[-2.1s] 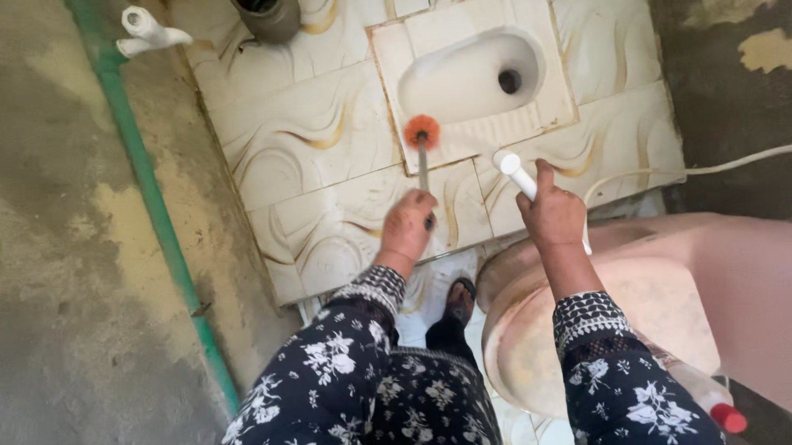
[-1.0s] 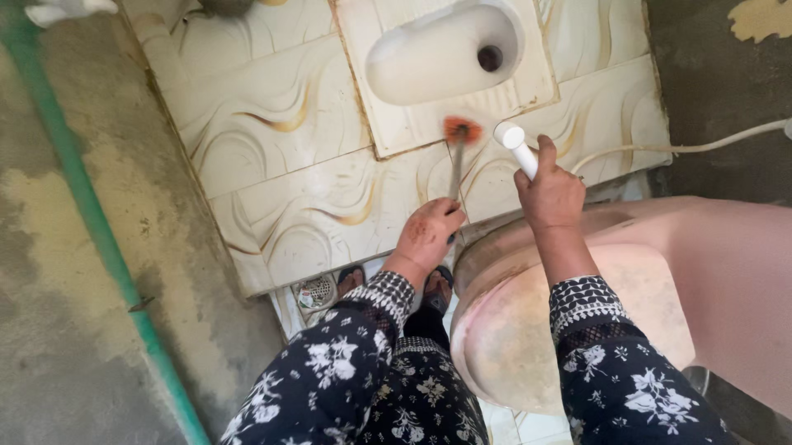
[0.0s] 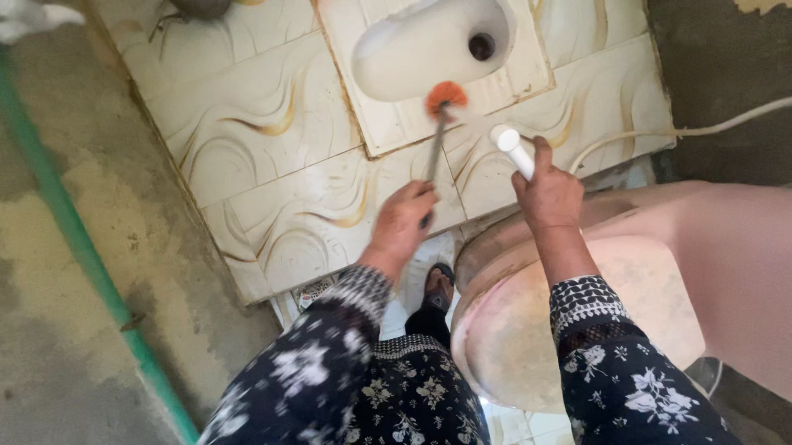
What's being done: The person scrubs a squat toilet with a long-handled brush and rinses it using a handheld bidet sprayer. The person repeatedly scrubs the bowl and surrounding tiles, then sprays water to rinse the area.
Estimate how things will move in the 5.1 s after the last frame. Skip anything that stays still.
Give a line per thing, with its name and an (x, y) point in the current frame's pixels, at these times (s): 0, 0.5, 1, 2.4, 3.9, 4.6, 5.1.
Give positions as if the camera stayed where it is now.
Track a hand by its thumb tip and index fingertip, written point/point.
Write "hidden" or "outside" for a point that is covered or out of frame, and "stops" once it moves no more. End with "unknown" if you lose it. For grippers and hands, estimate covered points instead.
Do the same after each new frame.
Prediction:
toilet brush with orange bristles: (437, 143) (461, 138) (435, 136) (452, 107) (536, 63) (514, 55) (506, 49)
white handheld bidet sprayer with hose: (517, 152) (519, 153) (510, 157) (521, 145) (572, 106) (570, 101) (572, 98)
left hand: (428, 212)/(436, 198) (450, 208)/(459, 193) (430, 213)/(436, 199) (457, 169)/(463, 157) (513, 118)/(523, 107) (484, 124)/(498, 112) (484, 110)/(495, 100)
right hand: (519, 173)/(540, 136) (521, 172)/(540, 136) (516, 175)/(532, 142) (525, 164)/(544, 131) (560, 128)/(594, 103) (556, 124)/(591, 102) (559, 120)/(591, 96)

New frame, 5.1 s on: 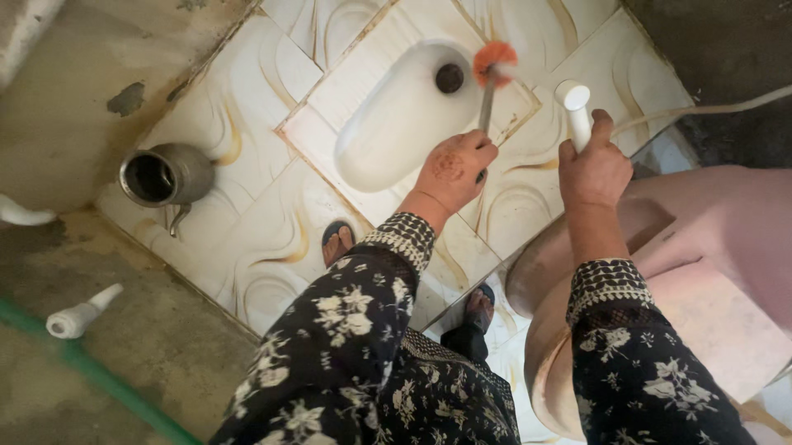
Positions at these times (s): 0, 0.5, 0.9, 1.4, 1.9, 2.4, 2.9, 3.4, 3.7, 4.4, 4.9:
toilet brush with orange bristles: (486, 101) (487, 80) (459, 52) (496, 113) (471, 89) (446, 107) (449, 125) (457, 126) (468, 119) (441, 128) (455, 133)
white handheld bidet sprayer with hose: (578, 116) (577, 114) (573, 114) (569, 117) (560, 116) (555, 116) (550, 121) (549, 129) (544, 128) (578, 133) (571, 141)
left hand: (481, 168)/(489, 156) (487, 148)/(497, 135) (468, 123)/(479, 105) (487, 181)/(497, 168) (468, 159)/(473, 148) (439, 162)/(446, 154) (438, 166)/(442, 156) (440, 148)/(444, 140) (465, 151)/(470, 143) (420, 141)/(422, 133) (434, 164)/(434, 153)
right hand: (569, 143)/(600, 110) (570, 142)/(601, 108) (567, 141)/(597, 106) (564, 143)/(592, 107) (557, 143)/(582, 107) (551, 141)/(578, 105) (546, 145)/(571, 110) (546, 156)/(570, 122) (539, 155)/(563, 121) (572, 160)/(596, 133) (563, 168)/(587, 136)

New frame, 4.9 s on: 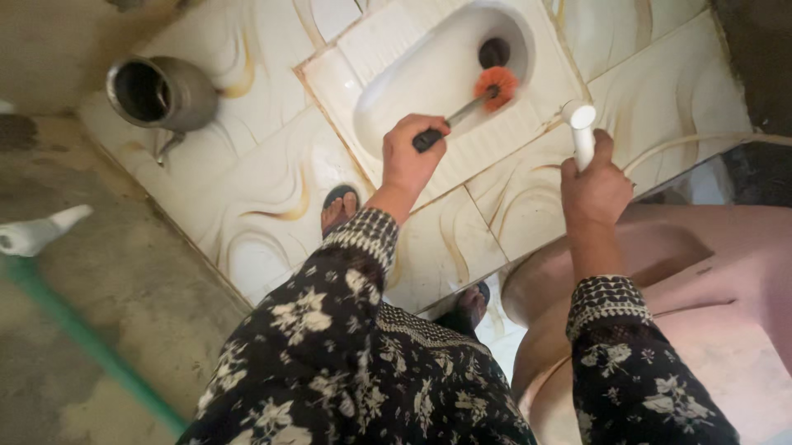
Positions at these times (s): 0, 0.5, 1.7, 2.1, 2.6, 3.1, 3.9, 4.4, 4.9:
toilet brush with orange bristles: (467, 110) (471, 133) hidden hidden hidden hidden hidden hidden hidden
white handheld bidet sprayer with hose: (582, 135) (669, 208) hidden hidden hidden hidden hidden hidden hidden
left hand: (440, 140)/(442, 129) (441, 209)/(450, 190) unknown
right hand: (570, 161)/(599, 131) (597, 195)/(639, 154) outside outside unknown

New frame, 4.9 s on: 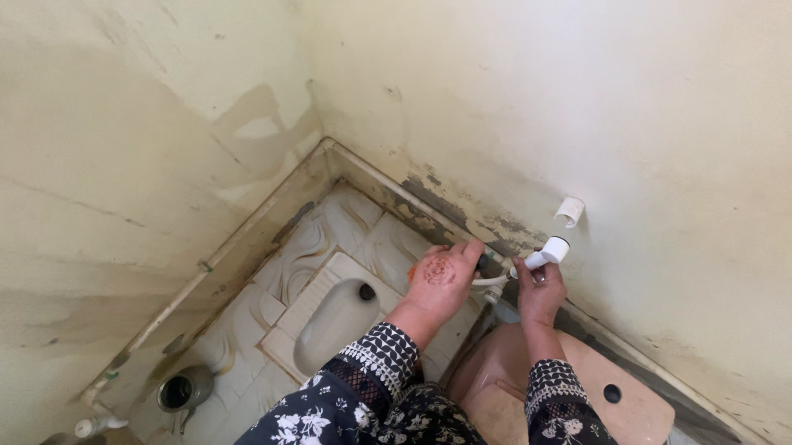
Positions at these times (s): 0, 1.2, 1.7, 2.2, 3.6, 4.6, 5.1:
toilet brush with orange bristles: (452, 266) (457, 259) (455, 256) (452, 256) (343, 310) (336, 332) (341, 320)
white handheld bidet sprayer with hose: (544, 255) (543, 248) (541, 245) (552, 240) (596, 226) (596, 226) hidden
left hand: (476, 272)/(475, 254) (476, 263)/(493, 233) (471, 261)/(489, 230) (470, 259)/(479, 233) (349, 336)/(348, 318) (303, 393)/(294, 349) (316, 364)/(296, 331)
right hand: (517, 259)/(534, 252) (518, 252)/(535, 249) (519, 245)/(535, 239) (528, 239)/(545, 231) (378, 325)/(368, 305) (346, 360)/(356, 368) (370, 343)/(380, 334)

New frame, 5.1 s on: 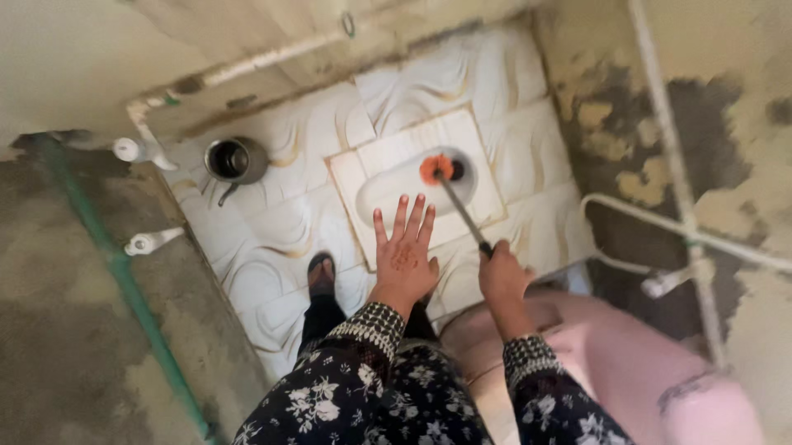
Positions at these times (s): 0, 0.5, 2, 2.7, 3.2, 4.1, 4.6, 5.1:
toilet brush with orange bristles: (458, 203) (468, 170) (430, 195) (439, 205) (436, 188) (446, 195) (453, 195) (453, 189)
left hand: (434, 262)/(430, 206) (440, 249)/(433, 200) (416, 246)/(426, 206) (408, 233)/(426, 201) (405, 230)/(419, 200) (401, 211)/(414, 191) stops
right hand: (483, 255)/(498, 251) (483, 227)/(492, 212) (462, 260)/(461, 241) (489, 239)/(481, 229) (450, 230)/(453, 220) (456, 224)/(457, 222) (462, 225)/(466, 221) (462, 213)/(467, 212)

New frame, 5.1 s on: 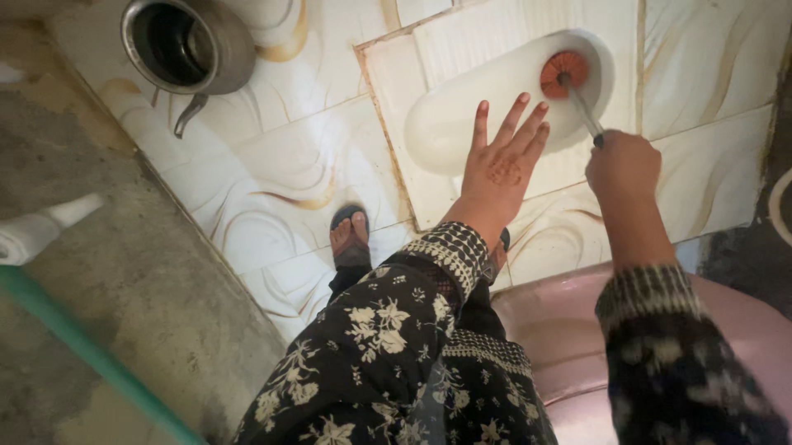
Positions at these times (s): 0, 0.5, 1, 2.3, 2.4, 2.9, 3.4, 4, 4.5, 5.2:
toilet brush with orange bristles: (582, 108) (588, 103) (587, 91) (579, 90) (571, 96) (589, 93) (589, 99) (587, 109) (601, 116) (605, 103)
left hand: (519, 159)/(542, 124) (515, 160)/(546, 114) (513, 159)/(544, 114) (519, 156)/(550, 111) (521, 158)/(552, 113) (520, 153)/(552, 110) (513, 158)/(557, 108) (523, 150)/(565, 106) (516, 166)/(550, 119) (516, 165)/(546, 122)
right hand: (593, 150)/(600, 148) (606, 143)/(609, 143) (605, 133)/(607, 132) (588, 132)/(589, 133) (590, 140)/(590, 139) (603, 135)/(604, 130) (607, 126)/(606, 132) (604, 137)/(614, 138) (631, 167)/(633, 174) (635, 137)/(641, 140)

